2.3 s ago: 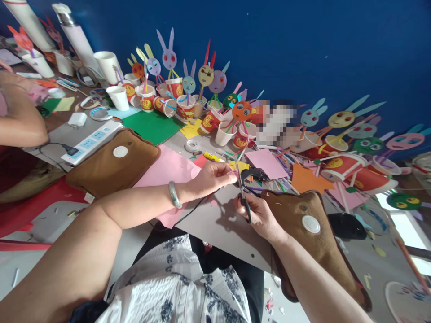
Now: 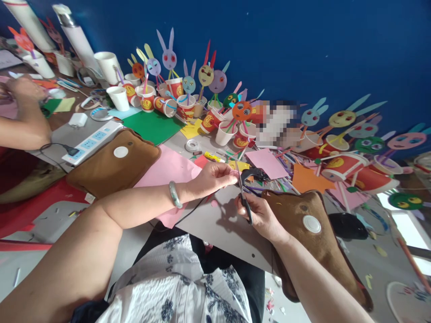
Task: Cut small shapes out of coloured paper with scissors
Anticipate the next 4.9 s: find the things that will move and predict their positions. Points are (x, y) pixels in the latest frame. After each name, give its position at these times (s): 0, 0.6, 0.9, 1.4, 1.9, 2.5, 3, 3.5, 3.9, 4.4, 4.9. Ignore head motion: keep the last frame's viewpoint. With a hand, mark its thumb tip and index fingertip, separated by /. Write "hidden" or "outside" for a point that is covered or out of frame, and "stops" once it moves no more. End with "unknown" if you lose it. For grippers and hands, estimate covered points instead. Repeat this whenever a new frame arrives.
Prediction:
left hand: (239, 177)/(227, 183) (239, 177)/(225, 182) (238, 176)/(226, 182) (236, 172)/(226, 180) (238, 178)/(227, 184) (237, 176)/(227, 182) (235, 169)/(226, 177) (238, 176)/(226, 181) (238, 176)/(226, 182) (237, 172)/(224, 179) (237, 170)/(226, 178)

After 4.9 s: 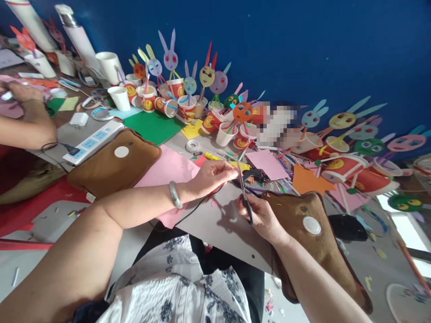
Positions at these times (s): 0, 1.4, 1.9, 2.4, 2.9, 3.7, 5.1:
small pink paper piece: (237, 173) (233, 171) (237, 176) (237, 176) (234, 171) (237, 177) (240, 194)
left hand: (238, 171)/(227, 179) (234, 167)/(227, 177) (239, 175)/(227, 182) (239, 174)/(227, 181) (233, 167)/(227, 177) (239, 175)/(228, 181) (236, 197)/(237, 197)
right hand: (237, 208)/(243, 212) (237, 207)/(242, 212) (238, 207)/(242, 212) (237, 207)/(242, 211) (236, 206)/(243, 212) (237, 206)/(241, 212) (236, 199)/(244, 204)

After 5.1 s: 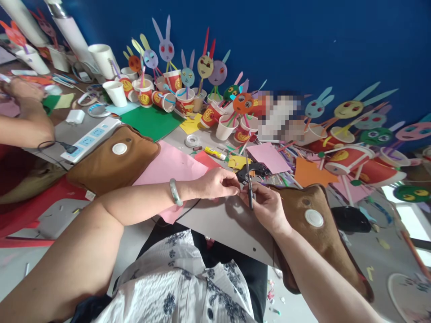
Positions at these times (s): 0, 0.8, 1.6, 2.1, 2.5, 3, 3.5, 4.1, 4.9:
black-handled scissors: (250, 182) (258, 179) (253, 184) (244, 188) stops
small pink paper piece: (241, 188) (243, 183) (241, 173) stops
left hand: (237, 192)/(238, 191) (243, 182)/(234, 185) (245, 173)/(237, 178) (241, 171)/(237, 176) (243, 172)/(236, 178) (247, 172)/(235, 178) (246, 172)/(238, 179) (247, 171)/(236, 178) (241, 169)/(234, 176)
right hand: (237, 194)/(245, 198) (242, 190)/(243, 190) (245, 198)/(243, 196) (238, 205)/(236, 203) (240, 203)/(237, 204) (238, 202)/(238, 204) stops

